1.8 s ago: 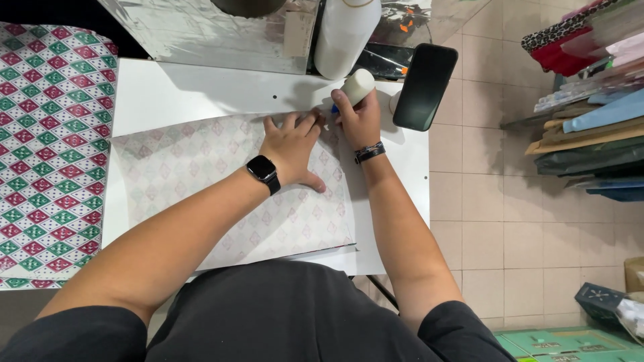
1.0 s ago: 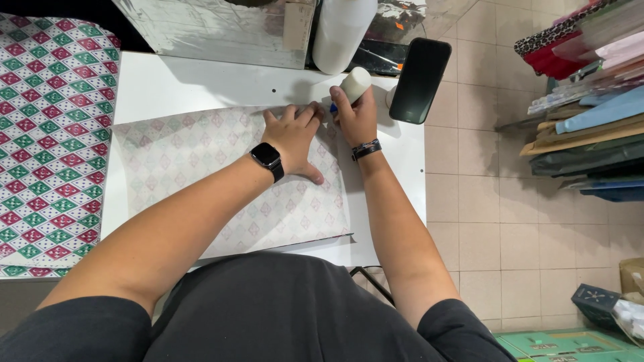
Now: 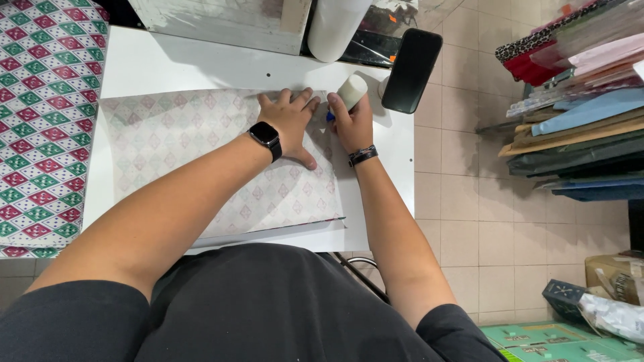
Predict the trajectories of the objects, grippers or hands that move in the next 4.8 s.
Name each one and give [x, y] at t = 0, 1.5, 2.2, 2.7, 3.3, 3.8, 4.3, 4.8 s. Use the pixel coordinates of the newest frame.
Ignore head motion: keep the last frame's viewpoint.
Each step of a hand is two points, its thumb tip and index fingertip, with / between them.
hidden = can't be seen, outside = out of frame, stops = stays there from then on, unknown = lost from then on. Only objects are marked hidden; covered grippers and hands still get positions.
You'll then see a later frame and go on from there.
small glue bottle with blue nozzle: [348, 96] [356, 182] [356, 210] [389, 208] [388, 205] [389, 208] [252, 211] [144, 223]
diamond-patterned wrapping paper sheet: [223, 164] [223, 164] [223, 164] [223, 164] [223, 164] [222, 167] [215, 170] [223, 150]
left hand: [315, 169]/[315, 104] [316, 172]/[315, 99] [316, 171]/[316, 99] [316, 171]/[316, 100] [282, 164]/[281, 151] [161, 200]/[168, 183] [140, 220]/[161, 182] [145, 224]/[170, 166]
right hand: [329, 94]/[341, 97] [340, 182]/[347, 180] [340, 213]/[346, 213] [395, 204]/[374, 203] [402, 200]/[378, 197] [401, 201]/[379, 198] [253, 211]/[248, 195] [122, 229]/[141, 207]

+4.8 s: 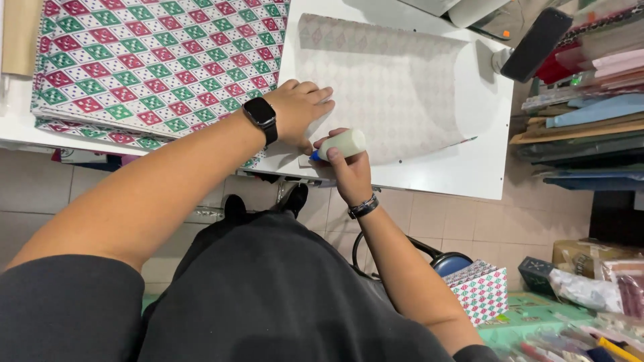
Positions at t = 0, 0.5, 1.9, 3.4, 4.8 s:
small glue bottle with blue nozzle: [341, 146] [325, 149] [410, 157] [507, 135] [488, 137]
diamond-patterned wrapping paper sheet: [377, 93] [377, 93] [377, 93] [377, 93] [401, 126]
left hand: [310, 152]/[333, 103] [299, 162]/[332, 104] [291, 165]/[333, 106] [292, 165]/[335, 109] [345, 142]/[365, 145]
right hand: [330, 148]/[330, 133] [305, 158]/[313, 144] [391, 160]/[401, 151] [497, 129]/[507, 150] [346, 200]/[353, 180]

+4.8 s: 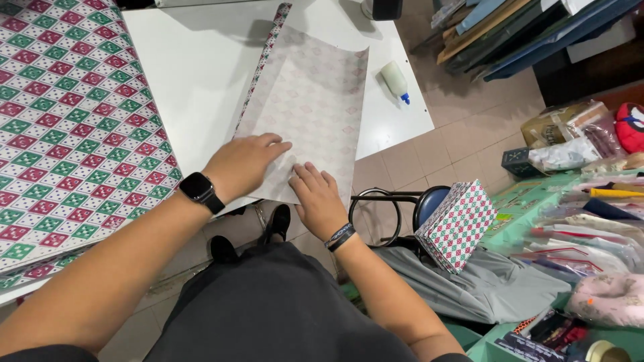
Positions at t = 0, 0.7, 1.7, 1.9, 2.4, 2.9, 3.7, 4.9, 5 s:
diamond-patterned wrapping paper sheet: [307, 116] [290, 103] [275, 87] [272, 83] [274, 82] [268, 82] [266, 78] [274, 77] [273, 80]
left hand: [261, 159]/[282, 150] [255, 181]/[250, 170] [244, 143]/[234, 158] [243, 130]/[231, 143] [290, 101]/[276, 94] [287, 95]/[279, 95] [281, 96]/[275, 92] [309, 131]/[294, 87] [304, 135]/[289, 90]
right hand: [297, 204]/[292, 184] [336, 152]/[331, 148] [315, 100]/[312, 97] [313, 98]/[310, 92] [314, 100]/[313, 96] [304, 106]/[303, 82] [301, 125]/[297, 94] [330, 154]/[314, 123] [335, 147]/[324, 119]

